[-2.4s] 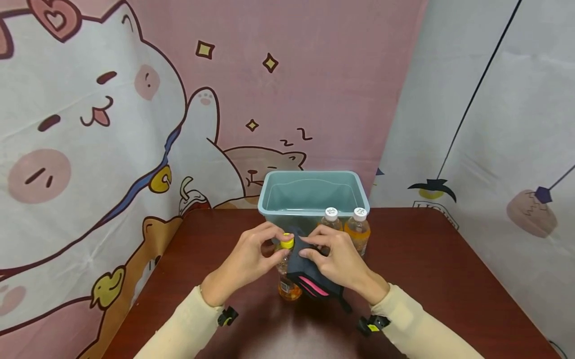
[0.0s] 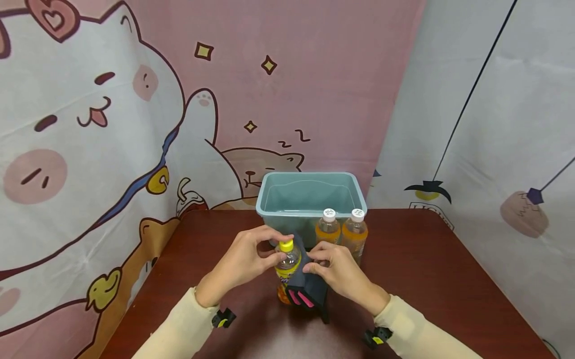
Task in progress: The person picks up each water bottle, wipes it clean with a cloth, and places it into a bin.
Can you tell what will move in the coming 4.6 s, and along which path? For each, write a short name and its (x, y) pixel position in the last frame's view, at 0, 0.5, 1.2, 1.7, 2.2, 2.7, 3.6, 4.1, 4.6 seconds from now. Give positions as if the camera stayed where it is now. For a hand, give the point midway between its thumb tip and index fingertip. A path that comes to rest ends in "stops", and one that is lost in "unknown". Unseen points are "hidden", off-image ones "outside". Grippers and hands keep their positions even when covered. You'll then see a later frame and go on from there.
dark gray and pink cloth: (307, 285) (310, 296) (308, 291) (304, 274) (301, 274) (303, 275) (310, 291) (314, 304) (313, 302)
right hand: (308, 264) (309, 291) (306, 272) (303, 248) (303, 251) (301, 252) (306, 274) (306, 289) (304, 281)

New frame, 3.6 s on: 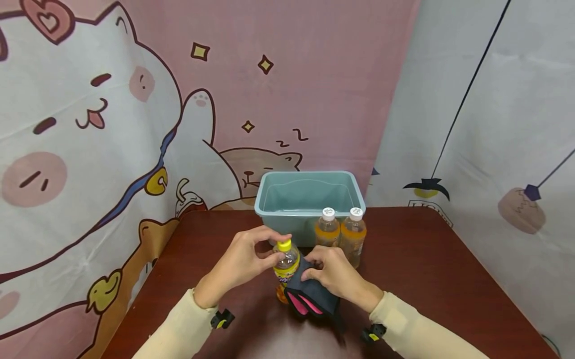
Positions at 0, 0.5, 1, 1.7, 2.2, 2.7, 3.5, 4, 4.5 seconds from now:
yellow-capped tea bottle: (287, 271) (286, 272) (287, 272) (282, 270) (282, 283) (281, 280) (288, 271) stops
dark gray and pink cloth: (309, 290) (313, 303) (312, 301) (309, 271) (300, 273) (301, 273) (314, 301) (316, 302) (313, 280)
right hand: (305, 273) (305, 288) (304, 280) (302, 249) (297, 247) (299, 253) (304, 282) (304, 283) (305, 258)

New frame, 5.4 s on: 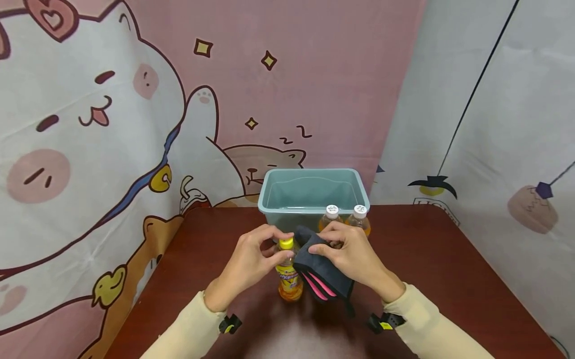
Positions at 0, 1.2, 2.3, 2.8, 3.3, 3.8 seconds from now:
dark gray and pink cloth: (319, 269) (309, 272) (317, 289) (319, 301) (318, 289) (318, 273)
right hand: (316, 247) (302, 246) (309, 267) (308, 286) (308, 267) (307, 251)

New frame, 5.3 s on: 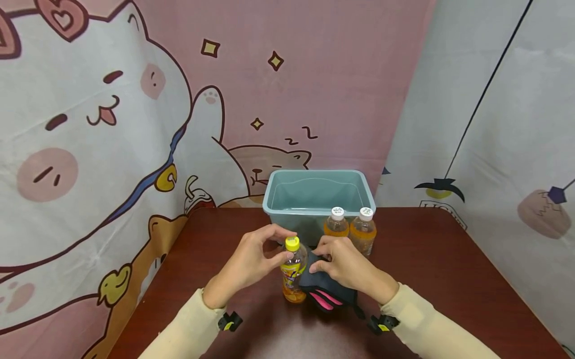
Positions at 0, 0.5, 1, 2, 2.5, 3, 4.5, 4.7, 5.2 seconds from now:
dark gray and pink cloth: (324, 285) (325, 302) (325, 303) (321, 275) (317, 274) (320, 274) (326, 297) (326, 290) (321, 272)
right hand: (315, 265) (312, 287) (312, 285) (311, 250) (308, 249) (312, 254) (312, 277) (313, 268) (310, 250)

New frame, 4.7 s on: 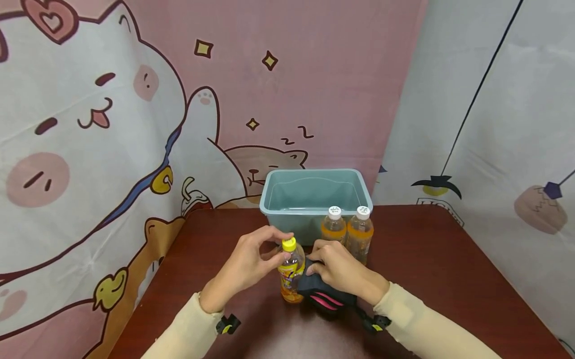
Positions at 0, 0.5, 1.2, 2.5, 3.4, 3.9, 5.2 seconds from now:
yellow-capped tea bottle: (291, 270) (288, 271) (284, 272) (270, 225) (266, 160) (274, 165) (286, 186)
dark gray and pink cloth: (323, 290) (319, 272) (315, 271) (329, 280) (330, 287) (329, 287) (334, 292)
left hand: (298, 250) (298, 251) (297, 251) (269, 202) (263, 133) (280, 142) (290, 170)
right hand: (310, 268) (307, 250) (305, 248) (324, 259) (324, 267) (325, 268) (330, 272)

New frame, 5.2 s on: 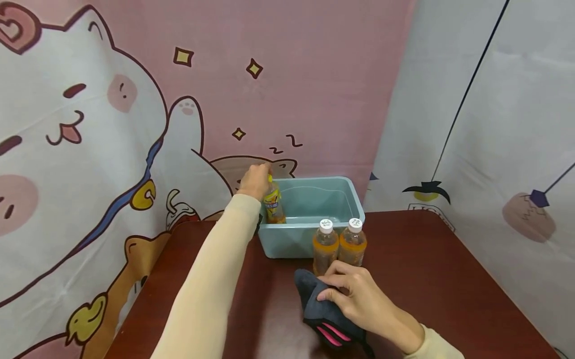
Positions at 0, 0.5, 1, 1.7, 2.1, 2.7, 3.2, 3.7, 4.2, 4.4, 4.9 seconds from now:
dark gray and pink cloth: (327, 311) (330, 312) (337, 311) (336, 308) (336, 304) (338, 288) (324, 270) (321, 274) (314, 279) (316, 279) (317, 285)
white-capped tea bottle: (325, 248) (325, 248) (325, 248) (327, 254) (321, 255) (299, 270) (294, 276) (297, 283) stops
left hand: (278, 179) (282, 173) (311, 190) (339, 230) (332, 232) (307, 242) (305, 249) (310, 252) stops
right hand: (322, 290) (326, 290) (332, 289) (333, 288) (334, 286) (342, 268) (328, 250) (321, 252) (315, 257) (317, 255) (320, 259)

